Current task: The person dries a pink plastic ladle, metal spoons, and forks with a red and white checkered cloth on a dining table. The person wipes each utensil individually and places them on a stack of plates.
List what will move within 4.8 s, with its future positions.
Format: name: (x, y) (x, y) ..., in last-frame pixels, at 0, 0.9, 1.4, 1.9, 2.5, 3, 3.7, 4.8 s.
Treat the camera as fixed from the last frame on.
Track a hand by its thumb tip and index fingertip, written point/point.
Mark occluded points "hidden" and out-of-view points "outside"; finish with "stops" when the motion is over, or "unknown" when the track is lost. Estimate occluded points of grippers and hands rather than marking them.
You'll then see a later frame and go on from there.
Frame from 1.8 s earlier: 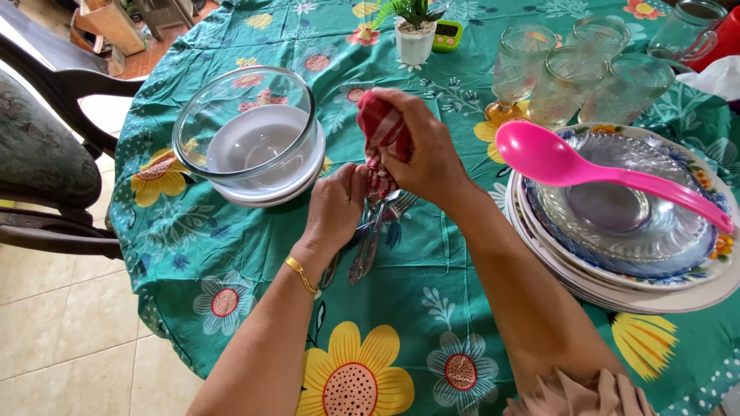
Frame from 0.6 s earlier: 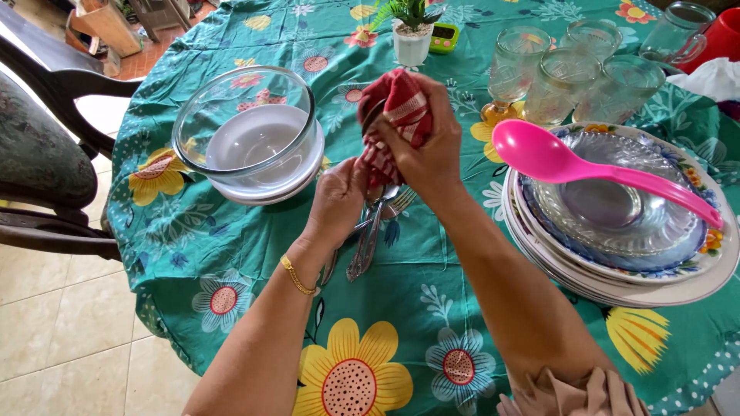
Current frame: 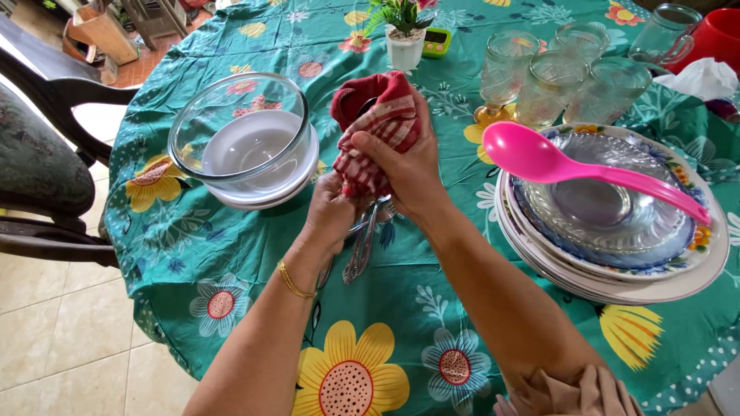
red and white checkered cloth: (375, 127) (379, 135) (380, 130) (366, 170) (371, 182) (374, 184) (372, 189) (374, 179)
large metal serving spoon: (367, 111) (386, 73) (388, 60) (329, 108) (321, 144) (321, 141) (321, 146) (319, 150)
left hand: (362, 156)/(383, 183) (355, 176)/(363, 187) (360, 179)/(359, 189) (315, 150)/(314, 125) (346, 150)/(357, 148) (343, 144)/(358, 146) (350, 155)/(360, 143) (345, 143)/(364, 148)
right hand: (351, 136)/(395, 81) (357, 128)/(389, 115) (354, 131)/(390, 106) (353, 177)/(353, 128) (353, 196)/(346, 151) (357, 203)/(352, 157) (358, 209)/(350, 156) (362, 193)/(353, 144)

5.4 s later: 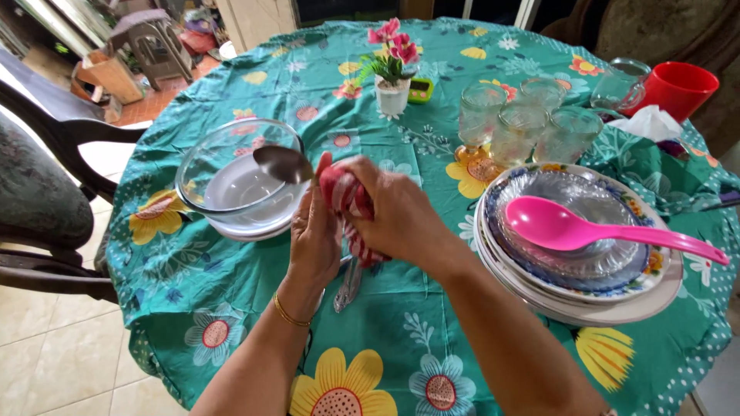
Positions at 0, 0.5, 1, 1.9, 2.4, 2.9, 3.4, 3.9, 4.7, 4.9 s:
red and white checkered cloth: (348, 202) (443, 160) (582, 159) (634, 198) (645, 190) (632, 148) (493, 154) (474, 163) (437, 162) (376, 173)
large metal serving spoon: (296, 169) (403, 135) (557, 148) (606, 193) (619, 201) (613, 207) stops
metal tablespoon with plain handle: hidden hidden hidden hidden hidden hidden hidden (368, 240) (382, 204) (383, 203)
left hand: (319, 184)/(331, 161) (377, 207)/(378, 187) (393, 241)/(387, 219) (403, 238)/(396, 229) (402, 236)/(394, 225) (399, 232)/(391, 221) (393, 238)/(385, 224) (374, 229)/(356, 231) (378, 212)/(380, 213) (381, 217)/(385, 215)
right hand: (347, 219)/(336, 171) (434, 169)/(433, 129) (574, 172)/(557, 130) (616, 201)/(595, 172) (638, 180)/(619, 150) (617, 144)/(643, 103) (481, 167)/(491, 105) (463, 170)/(467, 123) (429, 178)/(433, 122) (381, 194)/(372, 149)

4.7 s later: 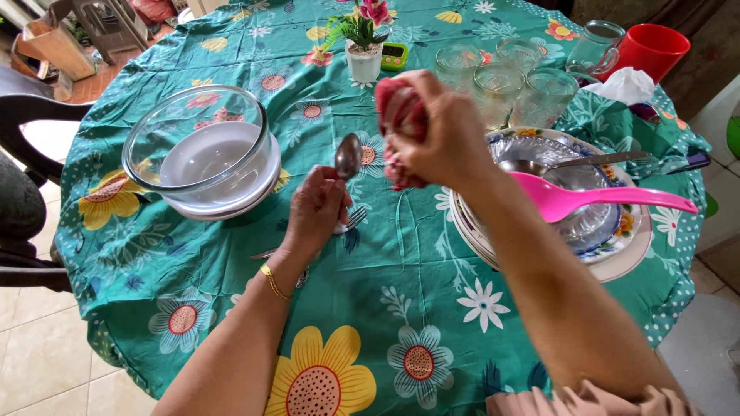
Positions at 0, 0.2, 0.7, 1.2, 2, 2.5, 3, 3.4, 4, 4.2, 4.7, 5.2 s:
red and white checkered cloth: (400, 125) (335, 138) (390, 120) (372, 148) (355, 130) (377, 110) (405, 74) (342, 127) (388, 89) (387, 88) (360, 117) (340, 138)
metal tablespoon with plain handle: (346, 173) (347, 172) (349, 170) (344, 178) (334, 193) (338, 173) (303, 139) (321, 148) (326, 135) (313, 68) (340, 75) (362, 80)
left hand: (342, 182)/(345, 183) (346, 187)/(349, 185) (340, 182)/(341, 182) (362, 197)/(366, 223) (335, 188)/(341, 210) (338, 176)/(341, 210) (301, 154)/(324, 187) (318, 166)/(335, 198) (321, 146)/(332, 180) (305, 89)/(330, 129) (345, 165)/(353, 192) (331, 179)/(336, 194)
right hand: (392, 143)/(395, 80) (342, 162)/(328, 111) (375, 121)/(406, 83) (348, 154)/(372, 106) (349, 168)/(371, 68) (365, 151)/(403, 38) (385, 62)/(442, 18) (324, 144)/(343, 75) (364, 90)/(419, 42) (393, 60)/(401, 51) (333, 111)/(382, 71) (323, 119)/(349, 113)

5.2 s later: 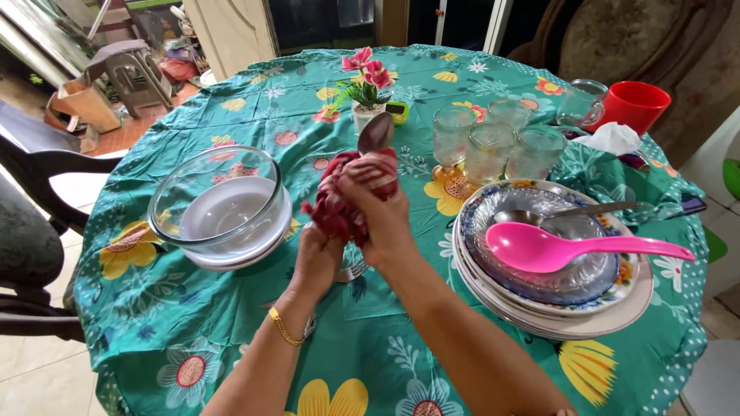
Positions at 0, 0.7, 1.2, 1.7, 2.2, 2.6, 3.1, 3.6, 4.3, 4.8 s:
red and white checkered cloth: (350, 191) (366, 182) (371, 179) (381, 176) (389, 174) (361, 189) (352, 187) (344, 232) (373, 168) (371, 172)
metal tablespoon with plain handle: (370, 141) (386, 144) (402, 138) (399, 138) (401, 140) (383, 133) (373, 118) (296, 179) (308, 187) (344, 212)
left hand: (342, 226)/(346, 241) (344, 219)/(356, 231) (346, 216)/(357, 231) (350, 220)/(361, 240) (352, 222)/(361, 247) (345, 222)/(347, 238) (333, 224)/(332, 246) (315, 203)/(320, 195) (315, 208)/(323, 212) (340, 220)/(355, 233)
right hand: (336, 176)/(359, 169) (355, 156)/(369, 157) (359, 156)/(373, 156) (373, 150)/(382, 154) (388, 149)/(391, 154) (342, 165)/(356, 166) (332, 177)/(353, 170) (321, 246)/(324, 212) (363, 160)/(384, 151) (357, 177)/(390, 135)

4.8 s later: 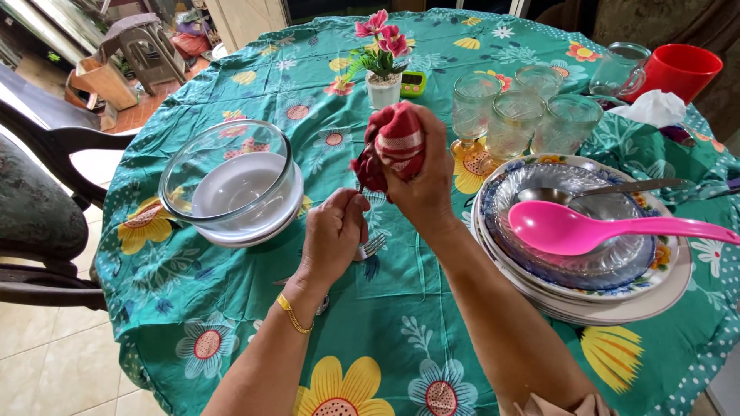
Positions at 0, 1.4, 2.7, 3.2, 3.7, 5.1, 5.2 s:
red and white checkered cloth: (391, 144) (479, 99) (387, 146) (437, 117) (396, 139) (371, 159) (362, 161)
metal tablespoon with plain handle: (361, 188) (377, 181) hidden (336, 161) hidden (398, 87) (391, 85)
left hand: (357, 197)/(373, 211) (370, 202)/(378, 217) (363, 197)/(378, 199) (332, 182)/(351, 193) (363, 196)/(375, 202) (350, 205)/(362, 213) (341, 202)/(353, 217)
right hand: (375, 150)/(412, 102) (434, 111)/(517, 83) (361, 169)/(380, 143) (409, 129)/(430, 100) (353, 153)/(379, 134) (371, 130)/(372, 127) (358, 141)/(366, 133)

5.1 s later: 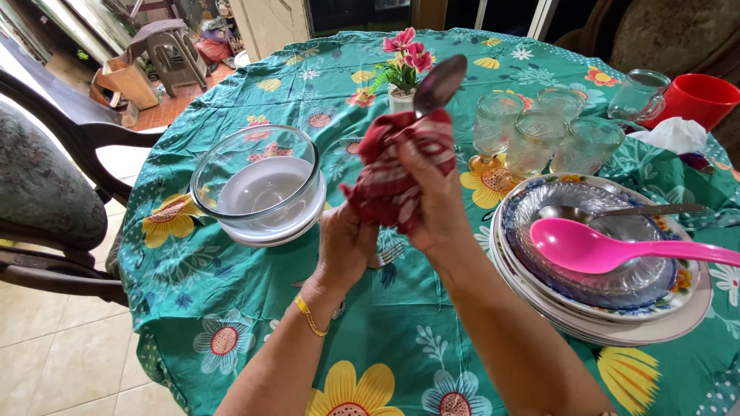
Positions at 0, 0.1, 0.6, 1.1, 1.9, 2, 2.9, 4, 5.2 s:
red and white checkered cloth: (399, 168) (391, 169) (396, 167) (393, 176) (378, 223) (386, 221) (425, 259) (424, 240) (698, 248)
metal tablespoon with plain handle: (428, 102) (421, 99) (425, 103) (432, 100) (324, 172) (319, 176) (334, 182) (353, 175) (584, 203)
left hand: (372, 212)/(383, 220) (363, 209)/(374, 223) (360, 197)/(370, 220) (354, 202)/(375, 214) (328, 176)/(335, 176) (318, 174)/(326, 175) (325, 178)/(333, 177) (331, 183)/(349, 175) (404, 240)/(388, 233)
right hand: (402, 140)/(402, 138) (388, 150)/(396, 143) (374, 150)/(391, 148) (378, 164)/(392, 149) (360, 238)/(360, 211) (371, 239)/(367, 212) (380, 205)/(368, 198) (418, 177)/(420, 189) (661, 204)/(658, 212)

